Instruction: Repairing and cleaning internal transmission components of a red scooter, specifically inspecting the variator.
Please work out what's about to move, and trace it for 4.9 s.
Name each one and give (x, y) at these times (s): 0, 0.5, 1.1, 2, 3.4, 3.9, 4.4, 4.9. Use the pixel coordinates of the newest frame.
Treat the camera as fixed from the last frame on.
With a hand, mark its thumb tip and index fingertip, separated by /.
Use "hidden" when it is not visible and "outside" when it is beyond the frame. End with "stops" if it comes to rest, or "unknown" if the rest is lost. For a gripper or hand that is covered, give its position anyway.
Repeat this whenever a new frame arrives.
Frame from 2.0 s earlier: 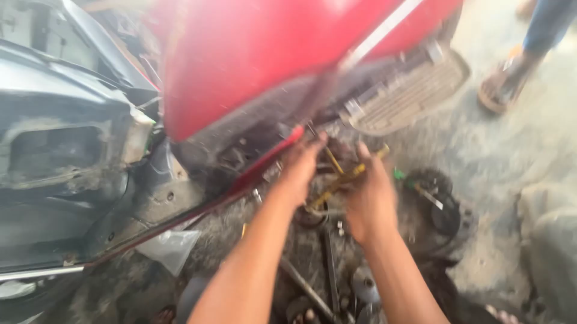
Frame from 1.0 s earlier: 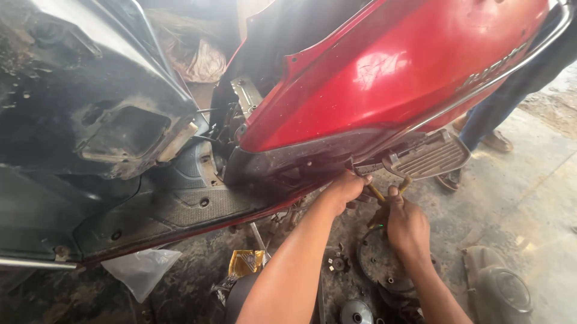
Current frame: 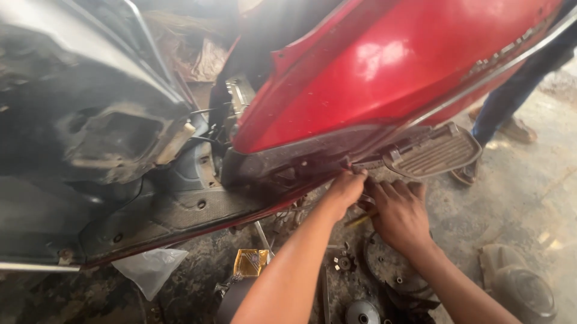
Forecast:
yellow T-handle socket wrench: (368, 202) (341, 202) (371, 166) (344, 202) (336, 186) (327, 187) (328, 191) (332, 191)
left hand: (365, 170)/(370, 181) (323, 183)/(321, 199) (355, 158)/(360, 171) (349, 187)/(336, 186) (341, 177)/(325, 173) (334, 178)/(321, 174) (329, 181)/(313, 172) (329, 181)/(317, 169)
right hand: (374, 210)/(374, 189) (377, 198)/(367, 168) (385, 180)/(383, 158) (359, 254)/(354, 214) (331, 200)/(332, 210) (334, 225)/(333, 201) (339, 224)/(335, 200) (332, 212)/(338, 215)

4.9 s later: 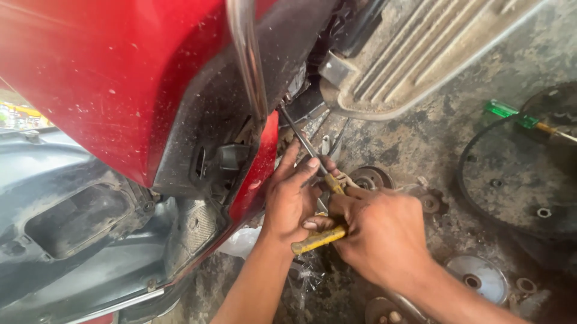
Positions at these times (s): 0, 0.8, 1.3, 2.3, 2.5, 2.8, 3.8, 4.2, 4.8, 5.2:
yellow T-handle socket wrench: (326, 176) (358, 147) (367, 143) (342, 153) (325, 158) (320, 152) (411, 181) outside stops
black rag: (545, 252) (545, 252) (545, 252) hidden hidden hidden hidden outside outside (447, 260)
left hand: (314, 163)/(309, 133) (354, 153)/(332, 119) (358, 155)/(338, 122) (330, 137)/(341, 129) (304, 137)/(312, 134) (299, 132)/(308, 115) (374, 162)/(397, 177) (452, 257)/(433, 240) outside/(569, 299) outside
right hand: (314, 229)/(338, 219) (380, 192)/(366, 137) (393, 187)/(368, 131) (359, 201)/(362, 148) (357, 215)/(345, 158) (353, 225)/(333, 139) (417, 254)/(384, 220) outside/(553, 279) outside outside/(502, 293)

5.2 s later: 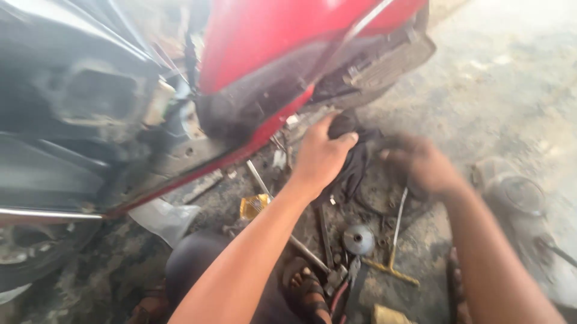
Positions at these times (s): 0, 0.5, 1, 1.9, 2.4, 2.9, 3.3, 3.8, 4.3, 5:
black rag: (353, 162) (354, 164) (344, 178) (398, 203) (359, 212) (394, 172) (415, 142) (398, 208) (378, 220) (400, 194)
notched metal variator ramp plate: hidden hidden hidden (359, 182) (372, 197) (384, 211) (393, 221) hidden hidden (392, 221)
left hand: (355, 134)/(348, 117) (349, 179)/(337, 137) (323, 193)/(317, 167) (333, 171)/(381, 163) unknown
right hand: (386, 156)/(379, 145) (360, 147)/(334, 151) (346, 194)/(348, 188) (388, 234)/(377, 162) (390, 226)/(371, 191) (418, 181)/(397, 146) (426, 162)/(419, 142) (418, 191)/(396, 171) (405, 200)/(388, 168) (398, 198)/(368, 160)

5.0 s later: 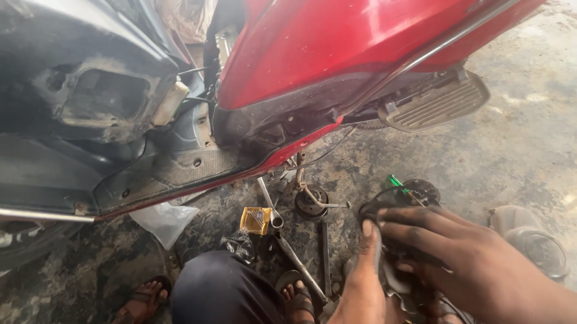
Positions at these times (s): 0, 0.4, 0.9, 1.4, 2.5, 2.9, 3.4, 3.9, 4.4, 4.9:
black rag: (410, 257) (359, 234) (391, 243) (410, 242) (388, 168) (431, 230) (386, 194) (383, 193) (382, 229) (396, 213)
notched metal variator ramp plate: (397, 283) (390, 273) (381, 260) (371, 246) (357, 201) (352, 185) hidden hidden hidden hidden
left hand: (358, 231)/(402, 228) (339, 225)/(399, 235) (345, 216)/(401, 227) (334, 208)/(392, 225) (357, 146)/(381, 143) (332, 155)/(356, 154) (359, 177)/(378, 169) (347, 165)/(370, 157) (373, 177)/(396, 176) (355, 168)/(404, 174)
right hand: (411, 267)/(386, 220) (396, 289)/(385, 241) (404, 283)/(386, 250) (415, 272)/(395, 244) (403, 229)/(379, 188) (427, 238)/(414, 224) (404, 246)/(389, 221) (410, 237)/(394, 188) (410, 292)/(388, 261) (399, 224)/(397, 187)

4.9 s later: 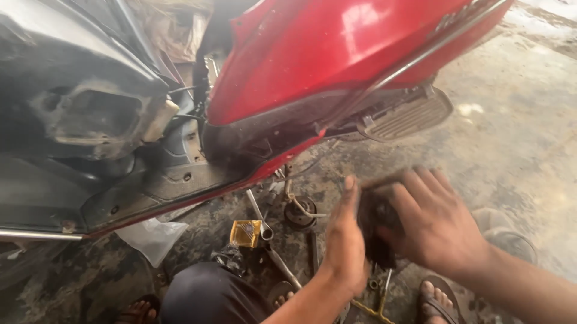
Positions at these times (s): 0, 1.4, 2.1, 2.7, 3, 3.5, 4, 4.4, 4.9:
black rag: (379, 221) (358, 183) (383, 150) (398, 181) (386, 204) (392, 178) (403, 193) (445, 247) (385, 321)
notched metal variator ramp plate: hidden (376, 227) (390, 220) (393, 230) (417, 240) (398, 230) (385, 220) (331, 191) (269, 169)
left hand: (338, 178)/(386, 182) (341, 186)/(379, 187) (337, 185)/(397, 184) (351, 186)/(382, 191) (378, 203)/(403, 203) (350, 187)/(391, 198) (348, 182)/(401, 186) (315, 159)/(340, 153) (256, 154)/(266, 151)
right hand: (382, 231)/(379, 195) (373, 177)/(367, 155) (404, 138)/(389, 130) (408, 163)/(398, 150) (403, 173)/(399, 160) (397, 169)/(397, 162) (399, 194)/(403, 178) (415, 227)/(425, 225) (369, 264)/(374, 254)

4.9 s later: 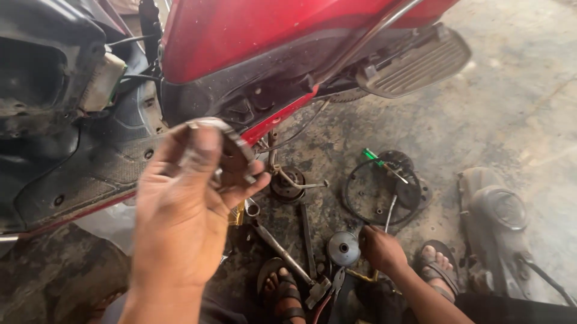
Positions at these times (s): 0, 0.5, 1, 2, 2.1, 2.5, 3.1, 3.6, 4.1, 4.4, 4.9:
notched metal variator ramp plate: (222, 155) (243, 127) (238, 134) (185, 136) (73, 143) (52, 248) (85, 195) (114, 181) (150, 173) (123, 169) (263, 192)
round silver variator pulley: (343, 248) (349, 229) (391, 210) (391, 210) (391, 210) (391, 210) (391, 210) (391, 210) (383, 205) (373, 209) (379, 212)
left hand: (196, 134)/(217, 127) (233, 121)/(241, 107) (229, 129)/(226, 105) (148, 128)/(157, 106) (60, 144)/(70, 128) outside (31, 189)/(27, 166) (79, 183)/(75, 151) (134, 167)/(118, 133) (96, 167)/(81, 139) (261, 183)/(261, 164)
right hand: (359, 241)/(364, 231) (343, 239)/(351, 213) (332, 253)/(328, 240) (354, 309)/(353, 303) (342, 292)/(343, 288) (252, 186)/(249, 176) (232, 185)/(240, 177) (235, 275)/(233, 267) (370, 218)/(369, 205) (377, 210)/(376, 208) (357, 228)/(357, 225)

